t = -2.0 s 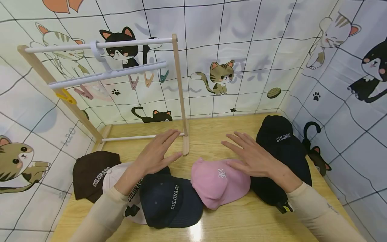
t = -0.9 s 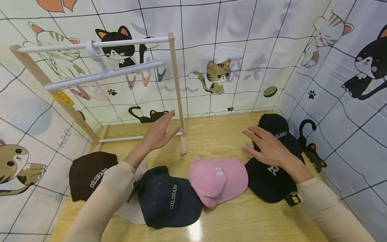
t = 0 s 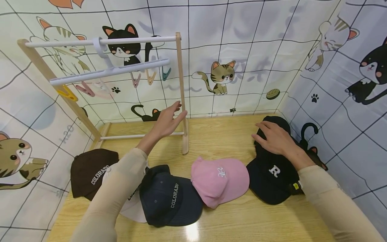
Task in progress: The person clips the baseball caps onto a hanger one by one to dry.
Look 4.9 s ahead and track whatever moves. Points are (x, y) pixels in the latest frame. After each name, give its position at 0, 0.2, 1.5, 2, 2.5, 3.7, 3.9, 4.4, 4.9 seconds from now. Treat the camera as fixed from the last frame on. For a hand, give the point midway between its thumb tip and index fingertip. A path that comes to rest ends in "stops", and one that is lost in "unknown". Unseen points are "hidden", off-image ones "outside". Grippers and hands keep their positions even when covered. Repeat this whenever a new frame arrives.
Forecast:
wooden drying rack: (125, 93) (125, 93) (139, 91) (152, 91) (163, 90) (182, 90) stops
lavender hanger with colored clips: (111, 71) (111, 71) (129, 71) (142, 72) (155, 72) (174, 73) (175, 73) stops
black Colorado baseball cap: (280, 132) (280, 132) (273, 136) stops
left hand: (186, 106) (186, 104) (201, 104) (214, 106) (223, 107) (241, 109) (242, 108) (243, 108) (239, 106)
right hand: (257, 130) (260, 127) (270, 122) (269, 119) (267, 123) (266, 124) (265, 125) (265, 124) (269, 121)

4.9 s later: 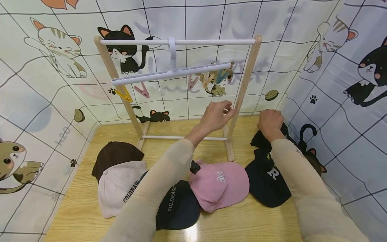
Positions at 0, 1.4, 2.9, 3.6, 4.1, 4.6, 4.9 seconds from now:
black Colorado baseball cap: (269, 136) (263, 131) (264, 122) (268, 126) (269, 127) (263, 129) (254, 133)
left hand: (237, 108) (226, 81) (237, 87) (233, 90) (235, 91) (235, 95) (233, 95)
right hand: (267, 122) (276, 112) (280, 108) (290, 111) (292, 111) (284, 112) (273, 116)

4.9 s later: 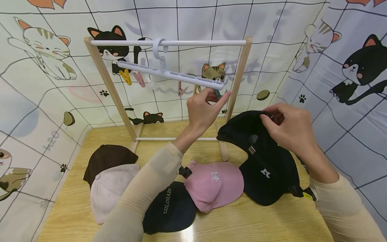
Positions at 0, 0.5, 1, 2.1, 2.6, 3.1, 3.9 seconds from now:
black Colorado baseball cap: (247, 132) (240, 134) (235, 133) (227, 132) (223, 132) (223, 136) (217, 138)
right hand: (265, 115) (254, 117) (248, 111) (237, 111) (231, 110) (229, 112) (228, 116)

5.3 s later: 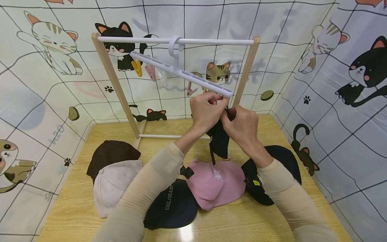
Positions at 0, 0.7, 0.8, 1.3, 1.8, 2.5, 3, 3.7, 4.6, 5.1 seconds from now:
lavender hanger with colored clips: (178, 71) (183, 73) (184, 73) (182, 73) (181, 72) (179, 71) (179, 71) (173, 69) (170, 70) (168, 67)
black Colorado baseball cap: (220, 136) (222, 137) (221, 136) (222, 137) (224, 134) (224, 129) (218, 124) (211, 124) (209, 115) (208, 115)
left hand: (227, 98) (228, 101) (227, 101) (228, 101) (231, 101) (224, 102) (209, 109) (191, 122) (184, 131) (183, 133)
right hand: (229, 113) (231, 113) (231, 113) (231, 113) (232, 110) (232, 108) (229, 108) (223, 109) (224, 103) (220, 101)

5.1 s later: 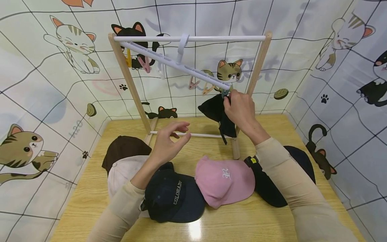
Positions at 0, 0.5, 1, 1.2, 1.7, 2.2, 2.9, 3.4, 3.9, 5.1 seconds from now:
left hand: (192, 130) (193, 131) (193, 133) (193, 134) (192, 140) (187, 146) (198, 165) (201, 170) (206, 178) (209, 172)
right hand: (231, 100) (230, 102) (230, 105) (230, 104) (232, 101) (232, 102) (228, 104) (226, 101) (227, 100) (219, 102)

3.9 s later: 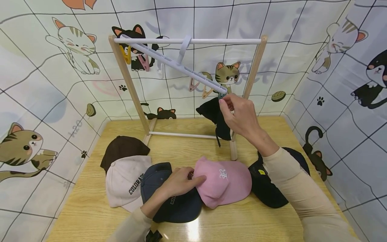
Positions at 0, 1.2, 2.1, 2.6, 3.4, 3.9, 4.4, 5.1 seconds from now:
pink baseball cap: (221, 182) (221, 184) (213, 175) (210, 169) stops
left hand: (203, 178) (206, 172) (198, 161) (193, 154) stops
right hand: (224, 101) (217, 103) (209, 96) (209, 92) (208, 88) (204, 87) stops

